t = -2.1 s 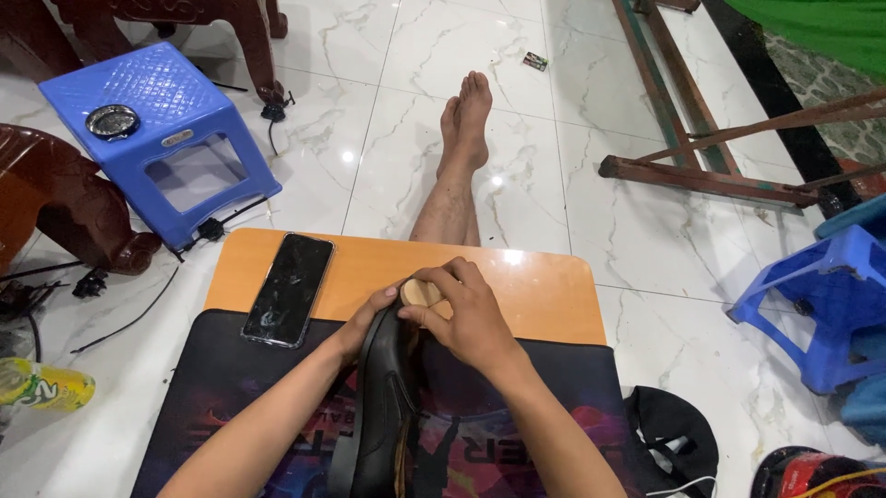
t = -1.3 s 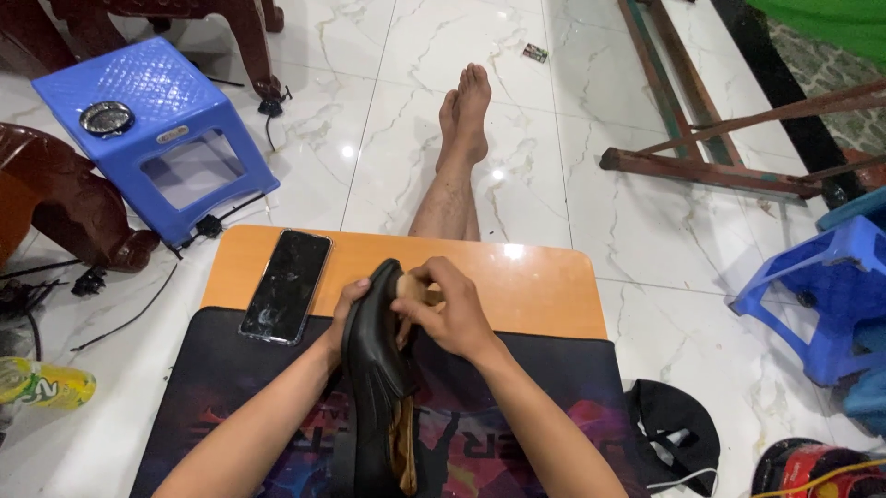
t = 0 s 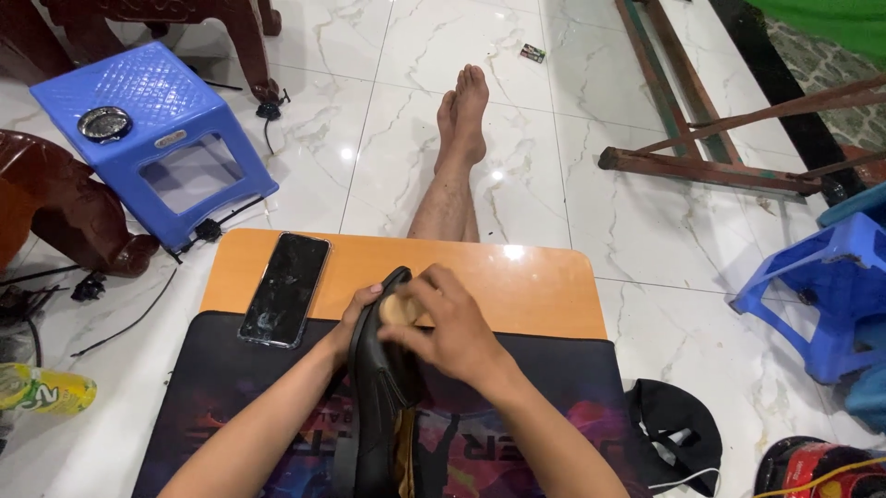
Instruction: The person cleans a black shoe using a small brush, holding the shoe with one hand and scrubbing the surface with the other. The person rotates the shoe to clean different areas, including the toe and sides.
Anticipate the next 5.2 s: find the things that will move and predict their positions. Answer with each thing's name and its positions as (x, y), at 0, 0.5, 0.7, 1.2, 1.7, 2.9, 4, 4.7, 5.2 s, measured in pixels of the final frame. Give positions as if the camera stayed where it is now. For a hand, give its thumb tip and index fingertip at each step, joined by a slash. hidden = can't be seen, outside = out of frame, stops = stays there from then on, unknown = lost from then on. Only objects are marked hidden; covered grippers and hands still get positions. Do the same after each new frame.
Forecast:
small wooden shoe brush: (401, 311) (394, 357) (402, 322) (386, 346) (393, 339) (424, 269) stops
left hand: (379, 281)/(409, 293) (388, 270)/(414, 284) (389, 285)/(413, 289) (390, 289)/(413, 297) (395, 298)/(426, 296) (388, 284)/(426, 303) (390, 284)/(428, 310) (393, 281)/(424, 312) (388, 285)/(427, 296)
right hand: (381, 337)/(402, 298) (382, 400)/(390, 346) (386, 352)/(401, 308) (380, 373)/(384, 334) (386, 371)/(386, 326) (427, 265)/(423, 244) (440, 269)/(418, 250) (442, 266)/(418, 242) (434, 268)/(416, 246)

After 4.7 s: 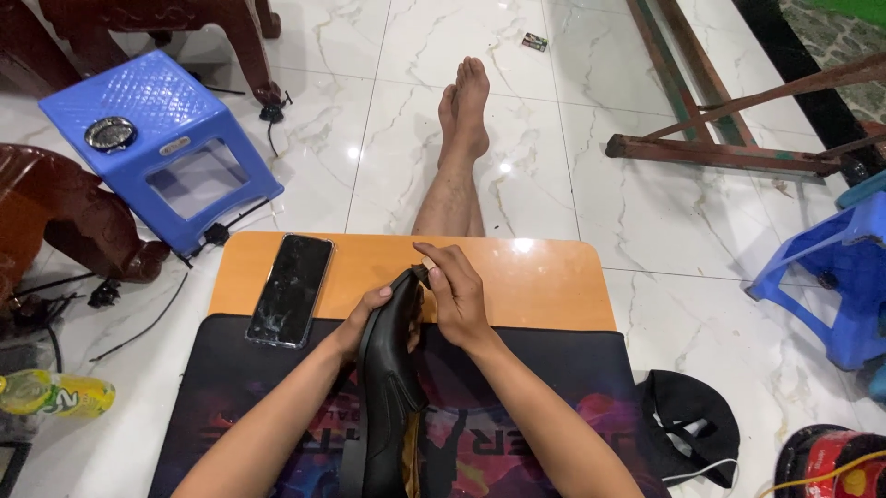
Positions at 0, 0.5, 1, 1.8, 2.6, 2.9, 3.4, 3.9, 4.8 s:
small wooden shoe brush: (425, 274) (423, 272) (427, 276) (432, 267) (428, 264) (422, 264) (418, 276) (421, 277) (403, 264)
left hand: (390, 281)/(424, 311) (386, 285)/(426, 294) (390, 289)/(425, 288) (393, 294)/(427, 286) (389, 286)/(426, 288) (393, 294)/(427, 299) (393, 293)/(418, 299) (386, 294)/(408, 295) (374, 283)/(388, 287)
right hand: (436, 264)/(412, 241) (429, 267)/(411, 245) (425, 279)/(412, 244) (428, 269)/(426, 250) (424, 269)/(417, 262) (431, 266)/(415, 256) (420, 281)/(413, 262) (433, 275)/(416, 267) (419, 267)/(408, 254)

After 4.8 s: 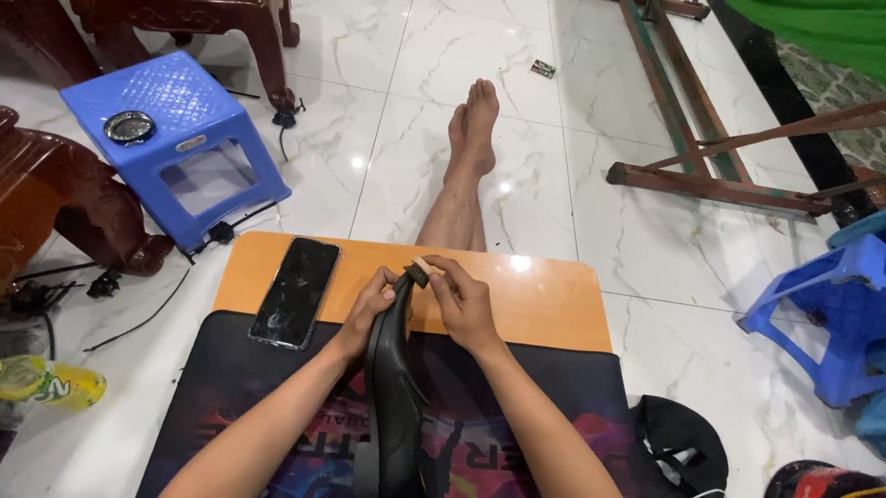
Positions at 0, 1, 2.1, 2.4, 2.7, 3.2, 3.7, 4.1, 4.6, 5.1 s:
black leather shoe: (393, 387) (393, 396) (397, 397) (394, 398) (396, 397) (389, 416) (388, 403) (386, 383) (387, 402) (388, 392)
small wooden shoe brush: (421, 271) (423, 278) (421, 278) (412, 301) (403, 334) (386, 381) (390, 368) (391, 410) (399, 365) (390, 431)
left hand: (392, 287)/(403, 292) (392, 290)/(404, 294) (396, 291)/(417, 289) (390, 269)/(421, 284) (393, 278)/(421, 290) (395, 286)/(423, 301) stops
right hand: (436, 274)/(425, 261) (434, 277)/(422, 261) (425, 291)/(420, 265) (413, 324)/(403, 288) (410, 355)/(386, 309) (405, 398)/(374, 360) (408, 381)/(390, 338) (414, 421)/(384, 381) (417, 377)/(399, 334) (412, 438)/(381, 413)

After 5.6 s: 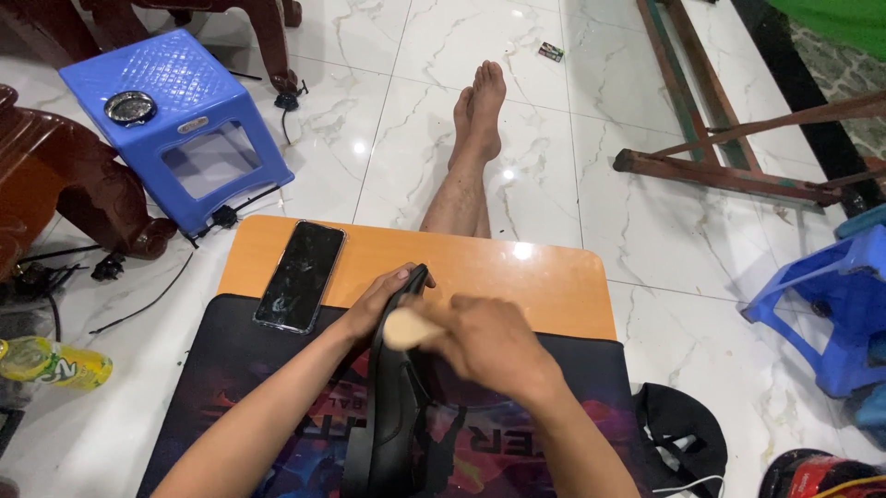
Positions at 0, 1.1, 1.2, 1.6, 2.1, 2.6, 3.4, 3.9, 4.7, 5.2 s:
black leather shoe: (393, 385) (393, 392) (393, 396) (395, 387) (393, 328) (384, 338) (383, 332) (385, 330) (382, 329) (410, 333)
small wooden shoe brush: (411, 328) (406, 357) (400, 368) (444, 263) (504, 264) (448, 298) (419, 376) (432, 329) (420, 352) (434, 322)
left hand: (406, 268)/(426, 286) (404, 267)/(427, 287) (403, 268)/(426, 287) (408, 282)/(420, 257) (402, 261)/(414, 246) (392, 252)/(405, 254) (387, 242)/(392, 237) (400, 251)/(401, 252) (391, 249)/(393, 248) (409, 279)/(409, 265)
right hand: (427, 349)/(418, 323) (425, 368)/(403, 334) (415, 378)/(389, 347) (450, 280)/(443, 248) (514, 280)/(505, 263) (470, 299)/(445, 314) (428, 369)/(431, 378) (448, 327)/(438, 339) (428, 353)/(430, 366) (445, 317)/(452, 352)

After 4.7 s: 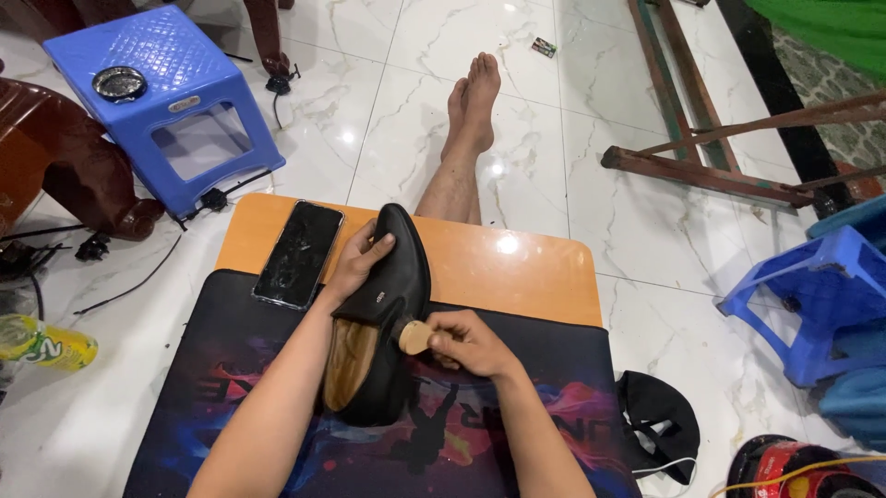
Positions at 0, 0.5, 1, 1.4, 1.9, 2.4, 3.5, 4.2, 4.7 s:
black leather shoe: (379, 313) (409, 316) (415, 311) (412, 299) (416, 292) (418, 296) (418, 298) stops
small wooden shoe brush: (418, 336) (435, 305) (458, 280) (438, 303) (429, 314) (448, 288) (457, 281) (447, 297) (464, 275)
left hand: (391, 233)/(391, 232) (410, 263)/(409, 249) (387, 307)/(421, 240) (384, 276)/(415, 242) (389, 278)/(412, 249) (391, 282)/(412, 255) (391, 278)/(407, 263) (391, 282)/(399, 268) (392, 282)/(396, 269)
right hand: (427, 337)/(427, 350) (447, 301)/(452, 335) (472, 281)/(462, 312) (454, 304)/(454, 326) (441, 318)/(452, 340) (463, 292)/(465, 316) (471, 286)/(478, 322) (460, 297)/(476, 337) (480, 279)/(489, 320)

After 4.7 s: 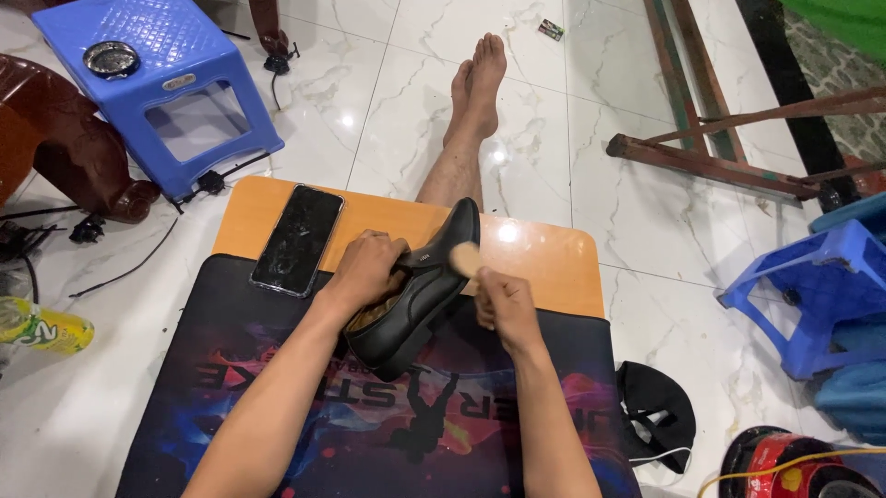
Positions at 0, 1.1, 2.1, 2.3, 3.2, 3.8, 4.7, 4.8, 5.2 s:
black leather shoe: (418, 290) (426, 280) stops
small wooden shoe brush: (468, 261) (427, 315) (482, 256) (454, 279) (433, 301) (423, 305) (426, 294) (467, 260) (427, 309)
left hand: (394, 268)/(399, 255) (399, 262)/(406, 252) (404, 262)/(413, 252) (399, 263)/(409, 254) (412, 253)/(423, 246) (403, 251)/(412, 237) (403, 255)/(416, 243) (405, 259)/(418, 247) (407, 266)/(428, 239)
right hand: (483, 266)/(491, 308) (436, 320)/(458, 347) (493, 269)/(497, 311) (479, 282)/(482, 318) (446, 304)/(462, 339) (432, 314)/(461, 349) (442, 303)/(460, 333) (481, 275)/(482, 318) (436, 312)/(464, 345)

